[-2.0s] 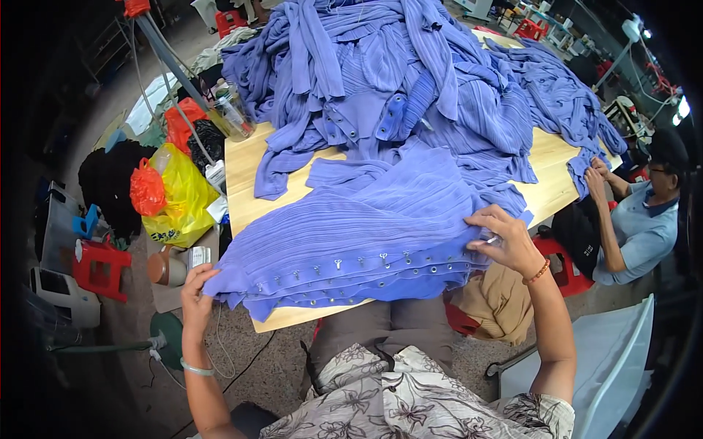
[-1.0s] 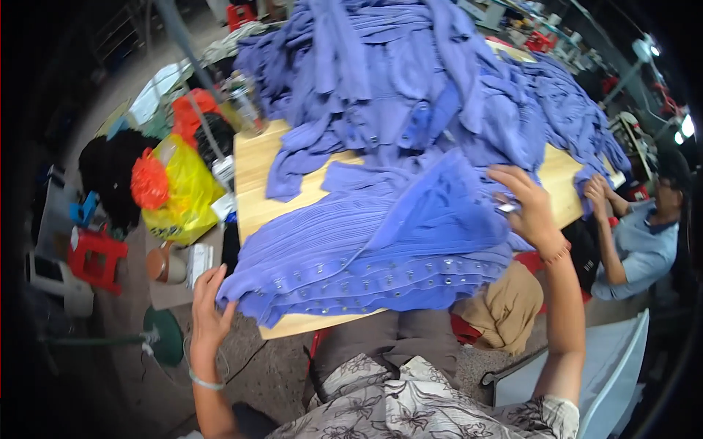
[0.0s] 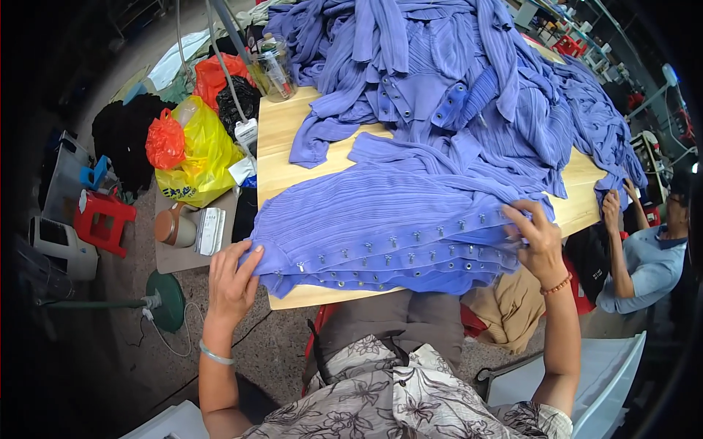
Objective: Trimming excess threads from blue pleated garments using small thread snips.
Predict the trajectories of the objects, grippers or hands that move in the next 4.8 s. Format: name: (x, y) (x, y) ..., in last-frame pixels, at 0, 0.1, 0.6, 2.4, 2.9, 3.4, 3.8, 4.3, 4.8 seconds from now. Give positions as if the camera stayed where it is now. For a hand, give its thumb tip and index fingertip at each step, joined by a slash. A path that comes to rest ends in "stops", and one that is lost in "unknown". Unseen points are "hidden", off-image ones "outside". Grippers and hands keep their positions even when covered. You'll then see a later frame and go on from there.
blue pleated cardigan with hooks: (387, 217) (388, 218) (388, 220) (389, 225) (393, 226) stops
small metal thread snips: (516, 238) (499, 242) (515, 252) (352, 280) (406, 267) (402, 272) (385, 281) (391, 273) (391, 272)
left hand: (252, 273)/(262, 249) (254, 273)/(264, 251) (253, 278)/(267, 258) (330, 290)/(333, 283) (366, 310)/(355, 305) (352, 266)/(350, 259) (353, 284)/(352, 280) (353, 273)/(347, 261) (347, 268)/(348, 263)
right hand: (512, 230)/(505, 210) (500, 227)/(491, 207) (525, 244)/(512, 228) (361, 291)/(355, 263) (404, 277)/(411, 250) (401, 284)/(406, 257) (385, 290)/(387, 260) (392, 284)/(395, 255) (392, 285)/(394, 255)

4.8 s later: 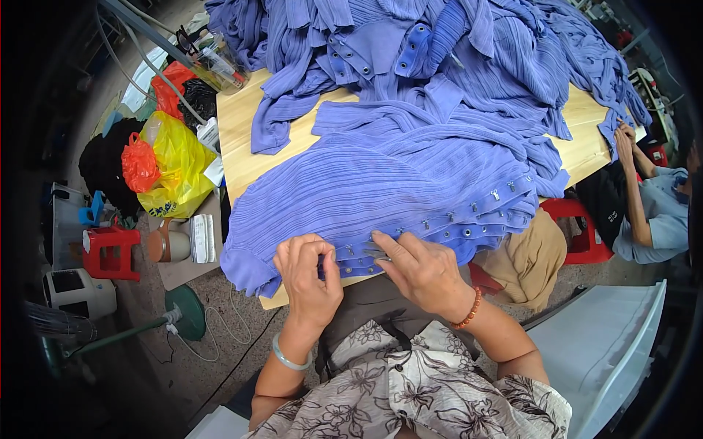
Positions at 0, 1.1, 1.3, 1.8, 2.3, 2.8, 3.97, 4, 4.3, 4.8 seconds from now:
small metal thread snips: (377, 251) (344, 267) (333, 266) (386, 260) (381, 260) (379, 260) (363, 259) (365, 257) (375, 257) (365, 259)
left hand: (330, 254)/(328, 249) (308, 262)/(306, 262) (308, 268)/(305, 268) (324, 271)/(309, 263) (319, 256)/(318, 250) (313, 268)/(309, 258) (314, 265)/(309, 260) (317, 265)/(312, 258) (328, 257)/(330, 237) (308, 259)/(309, 253)
right hand: (382, 265)/(376, 233) (353, 281)/(344, 248) (345, 277)/(336, 246) (390, 270)/(388, 241) (385, 272)/(382, 241) (382, 272)/(377, 241) (368, 270)/(362, 238) (369, 269)/(363, 237) (380, 269)/(377, 238) (370, 271)/(364, 239)

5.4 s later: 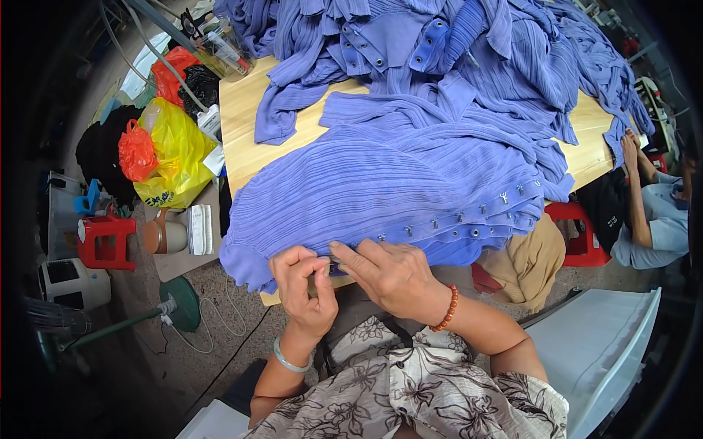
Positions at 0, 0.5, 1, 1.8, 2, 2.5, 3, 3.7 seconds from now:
blue pleated cardigan with hooks: (379, 192) (377, 195) (362, 180) (366, 172) (369, 172) (375, 183) (366, 186) (364, 187)
small metal thread snips: (338, 264) (462, 226) (514, 201) (539, 153) (545, 143) (554, 168) (545, 194) (534, 215)
left hand: (321, 266)/(320, 260) (267, 281)/(254, 260) (222, 253)/(224, 230) (253, 244)/(247, 227) (266, 257)/(260, 229) (309, 302)/(291, 265) (339, 247)/(322, 240) (325, 255)/(325, 252)
right hand: (350, 272)/(335, 242) (455, 234)/(462, 206) (524, 197)/(507, 166) (537, 156)/(528, 134) (551, 143)/(538, 123) (568, 174)/(553, 147) (555, 201)/(545, 176) (537, 220)/(534, 196)

